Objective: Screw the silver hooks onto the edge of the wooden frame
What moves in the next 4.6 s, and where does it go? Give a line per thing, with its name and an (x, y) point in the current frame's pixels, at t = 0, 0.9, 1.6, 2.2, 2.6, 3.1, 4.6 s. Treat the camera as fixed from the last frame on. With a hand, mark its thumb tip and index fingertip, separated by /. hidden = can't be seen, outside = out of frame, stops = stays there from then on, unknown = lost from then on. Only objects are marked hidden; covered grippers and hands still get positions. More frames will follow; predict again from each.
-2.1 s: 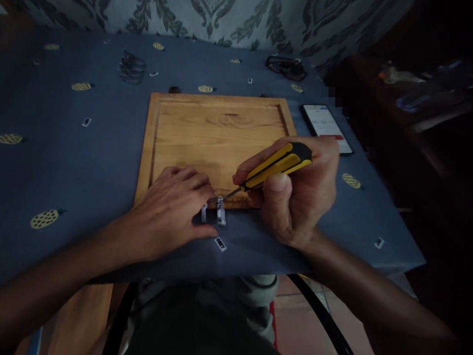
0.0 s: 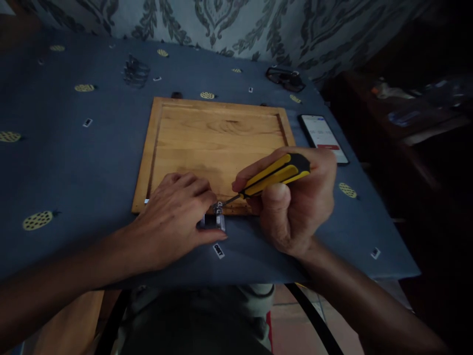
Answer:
yellow and black screwdriver: (270, 177) (265, 180) (262, 176) (267, 179) (295, 176) (296, 177) (280, 183)
left hand: (223, 232)/(212, 210) (214, 228)/(214, 208) (209, 224)/(215, 209) (216, 225)/(215, 211) (218, 229)/(211, 213) (219, 228)/(209, 214) (202, 189)/(196, 194)
right hand: (265, 185)/(257, 168) (265, 185)/(238, 188) (255, 190)/(242, 170) (253, 188)/(253, 172) (304, 177)/(295, 163) (306, 174)/(293, 165) (271, 190)/(263, 180)

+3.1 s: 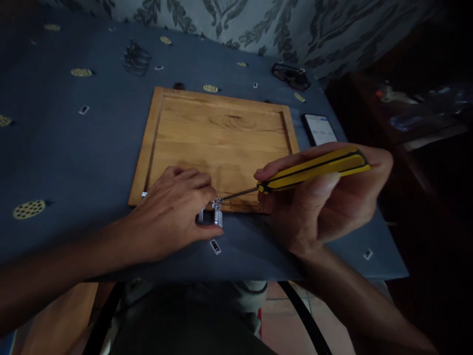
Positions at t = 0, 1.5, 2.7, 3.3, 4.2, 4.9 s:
yellow and black screwdriver: (302, 174) (285, 179) (287, 178) (285, 182) (316, 161) (288, 168)
left hand: (216, 225)/(207, 210) (201, 184)/(195, 189) (218, 227)/(207, 209) (212, 220)/(213, 207) (218, 226)/(208, 211) (219, 224)/(210, 211)
right hand: (313, 171)/(299, 161) (275, 186)/(266, 176) (277, 183)/(255, 183) (261, 195)/(278, 167) (315, 162)/(322, 144) (288, 167)/(289, 154)

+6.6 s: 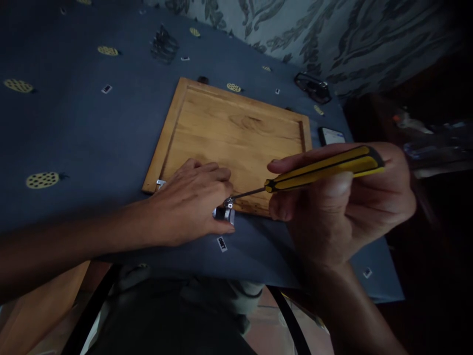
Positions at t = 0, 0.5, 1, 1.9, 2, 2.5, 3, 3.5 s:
yellow and black screwdriver: (313, 174) (310, 173) (306, 172) (308, 177) (308, 178) (309, 182) (308, 181) (302, 177)

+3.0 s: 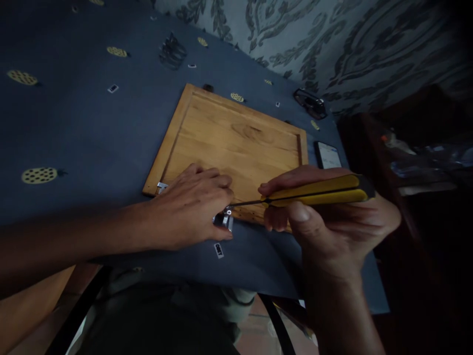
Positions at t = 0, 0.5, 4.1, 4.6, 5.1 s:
yellow and black screwdriver: (308, 194) (303, 191) hidden (312, 199) (313, 203)
right hand: (276, 203)/(280, 187) (281, 202)/(286, 172) unknown

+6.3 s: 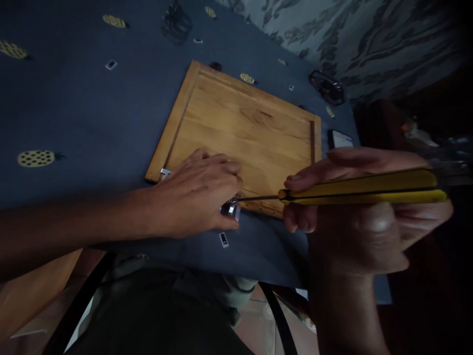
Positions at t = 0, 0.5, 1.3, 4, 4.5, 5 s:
right hand: (340, 198)/(321, 164) (351, 219)/(343, 163) (352, 205)/(339, 170) (337, 189)/(336, 152) unknown

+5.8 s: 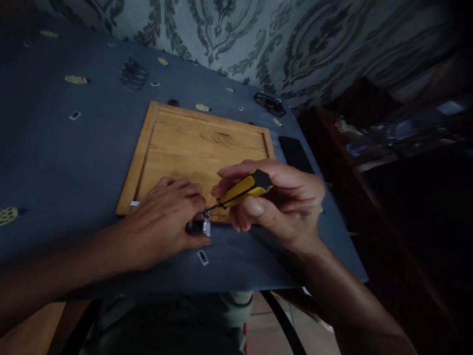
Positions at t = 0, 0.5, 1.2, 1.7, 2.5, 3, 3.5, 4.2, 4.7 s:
yellow and black screwdriver: (241, 189) (240, 190) (246, 195) (249, 197) (257, 192) (257, 201) (257, 206) (258, 213) (248, 213)
right hand: (227, 209)/(225, 176) (236, 199)/(229, 166) (239, 203)/(234, 177) (231, 209)/(233, 177) (242, 195)/(243, 181) (234, 207)/(241, 190) unknown

